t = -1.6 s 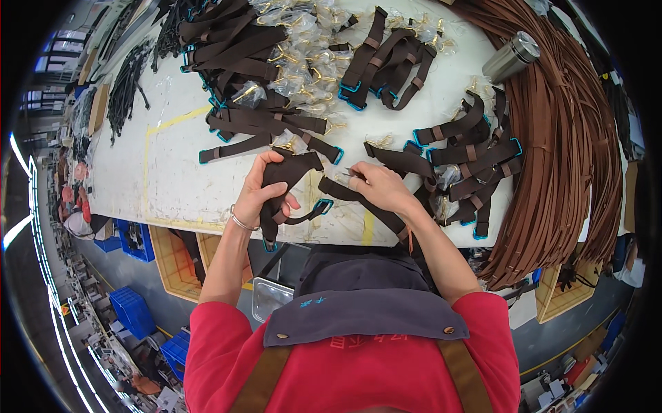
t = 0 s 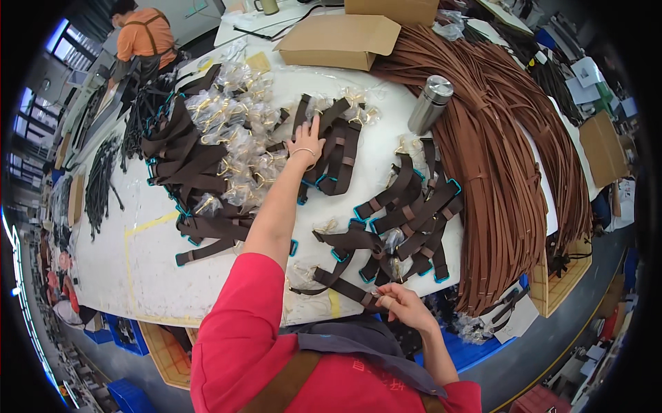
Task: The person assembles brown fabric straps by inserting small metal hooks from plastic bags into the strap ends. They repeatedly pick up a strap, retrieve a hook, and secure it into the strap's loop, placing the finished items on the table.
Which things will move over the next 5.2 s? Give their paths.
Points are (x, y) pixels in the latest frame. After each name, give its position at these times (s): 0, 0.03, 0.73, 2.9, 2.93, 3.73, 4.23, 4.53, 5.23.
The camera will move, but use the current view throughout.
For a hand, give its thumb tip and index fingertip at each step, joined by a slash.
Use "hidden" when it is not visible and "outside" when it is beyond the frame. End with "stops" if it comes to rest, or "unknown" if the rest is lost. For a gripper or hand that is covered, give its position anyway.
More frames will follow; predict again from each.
small thread snips with orange cord: (381, 296) (381, 296) (382, 257) (314, 315) (312, 319) (352, 293) (446, 268) (403, 279) (361, 270)
bunch of brown straps with blue buckles: (346, 263) (346, 263) (339, 259) (303, 301) (301, 301) (309, 259) (320, 259) (316, 267) (310, 251)
left hand: (324, 140)/(318, 110) (322, 143)/(314, 117) (334, 229)/(335, 242) (293, 292)/(307, 293) (296, 291)/(310, 291) (329, 286)/(336, 261) (345, 268)/(348, 254) (323, 279)/(319, 271) (316, 218)/(324, 225)
right hand: (381, 299)/(378, 291) (382, 300)/(379, 292) (383, 259)/(377, 251) (313, 310)/(311, 294) (311, 317)/(309, 300) (357, 282)/(348, 275) (438, 263)/(429, 267) (409, 276)/(400, 276) (362, 270)/(353, 276)

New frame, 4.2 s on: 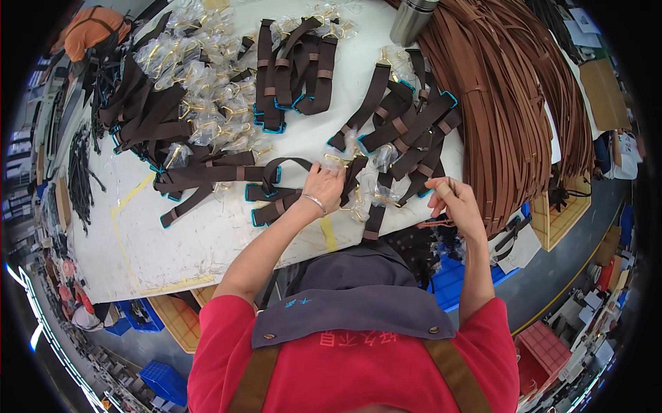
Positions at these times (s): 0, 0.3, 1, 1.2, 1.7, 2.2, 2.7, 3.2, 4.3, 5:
small thread snips with orange cord: (447, 188) (399, 203) (350, 197) (353, 190) (335, 163) (381, 203) (396, 168) (411, 48) (400, 65) (426, 91)
bunch of brown straps with blue buckles: (305, 191) (300, 201) (286, 185) (277, 168) (271, 167) (286, 65) (293, 61) (293, 61) (293, 61) hidden
brown strap with blue buckle: (366, 108) (366, 108) (366, 108) (366, 108) (366, 108) (366, 108) (361, 111) (357, 82) (349, 76) (332, 66)
left hand: (334, 197)/(334, 181) (310, 212)/(305, 204) (287, 144)/(298, 150) (275, 139)/(291, 139) (269, 155)/(287, 145) (295, 43)/(270, 28) (384, 85)/(365, 83) (372, 72)/(376, 66) (356, 58)/(358, 58) (411, 110)/(389, 111)
right hand: (437, 182)/(427, 187) (405, 199)/(395, 199) (351, 197)/(342, 204) (353, 191)/(344, 184) (338, 171)/(343, 165) (386, 211)/(382, 200) (400, 169)/(391, 164) (413, 38)/(402, 47) (400, 68)/(396, 72) (427, 79)/(422, 87)

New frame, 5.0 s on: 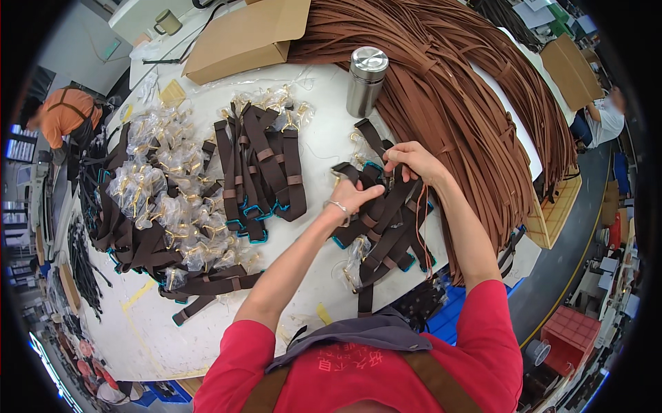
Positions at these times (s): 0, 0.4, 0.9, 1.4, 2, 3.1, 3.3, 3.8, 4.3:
small thread snips with orange cord: (391, 165) (375, 142) (354, 155) (348, 190) (376, 215) (392, 198) (389, 201) (370, 231) (336, 231)
pair of brown straps with blue buckles: (357, 201) (328, 203) (305, 199) (299, 203) (235, 210) (242, 165) stops
brown strap with blue buckle: hidden hidden hidden hidden (383, 245) (351, 243) (321, 264) (311, 252) (287, 269)
left hand: (380, 191)/(358, 195) (337, 199)/(341, 192) (305, 178)/(306, 195) (298, 186)/(310, 191) (240, 196)/(252, 193) (334, 254)/(325, 254) (298, 278)/(292, 278) (330, 238)/(330, 237) (299, 231)/(302, 222)
right hand: (390, 153)/(387, 160) (373, 129)/(362, 135) (360, 161)/(362, 155) (351, 196)/(355, 195) (380, 223)/(386, 220) (393, 199)/(391, 200) (391, 202)/(389, 204) (370, 238)/(373, 237) (339, 239)/(348, 231)

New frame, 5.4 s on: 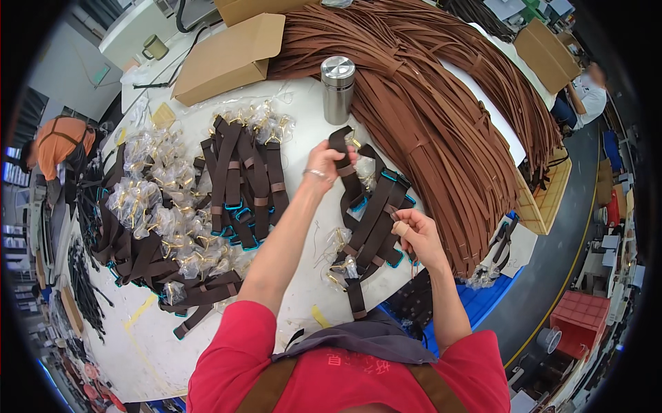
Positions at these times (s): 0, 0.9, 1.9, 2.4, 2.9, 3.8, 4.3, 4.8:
small thread snips with orange cord: (396, 219) (321, 196) (372, 187) (332, 219) (332, 238) (343, 260) (390, 191) (378, 207)
brown strap with blue buckle: (349, 173) (270, 256) hidden hidden hidden hidden hidden hidden
pair of brown straps with blue buckles: hidden (356, 216) (324, 207) (290, 232) (286, 238) (199, 169) (217, 177) (217, 177)
brown strap with blue buckle: hidden (360, 169) (360, 169) (360, 169) (360, 169) (360, 169) (360, 165) (280, 280)
left hand: (342, 146)/(344, 142) (264, 243)/(276, 227) (334, 197)/(321, 185) (302, 203)/(302, 228) (290, 207)/(291, 231) (214, 139)/(199, 155) (376, 175)/(357, 160) (268, 254)/(284, 241)
right hand: (396, 224)/(394, 219) (331, 202)/(330, 196) (369, 177)/(365, 186) (328, 212)/(319, 226) (330, 245)/(326, 244) (345, 267)/(343, 259) (389, 189)/(385, 188) (379, 200)/(370, 202)

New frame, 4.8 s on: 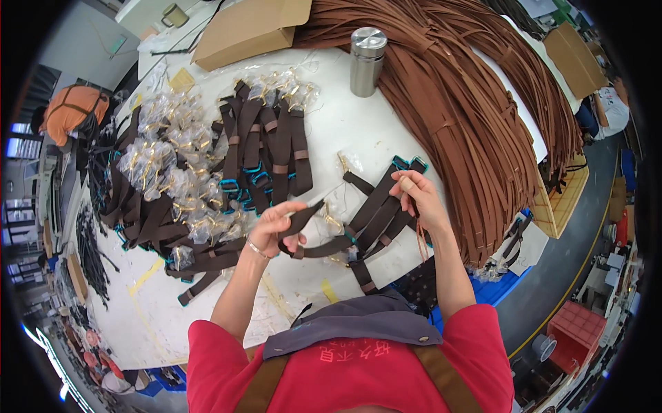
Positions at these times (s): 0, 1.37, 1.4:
small thread snips with orange cord: (401, 184) (351, 160) (348, 158)
brown strap with blue buckle: (305, 243) (274, 270) (273, 269)
brown strap with gold hook: (363, 186) (347, 206) (344, 206)
left hand: (286, 220)/(304, 209) (289, 232)/(292, 227) (291, 233)/(295, 225)
right hand: (403, 176)/(394, 177) (334, 184)/(340, 185) (332, 177)/(339, 177)

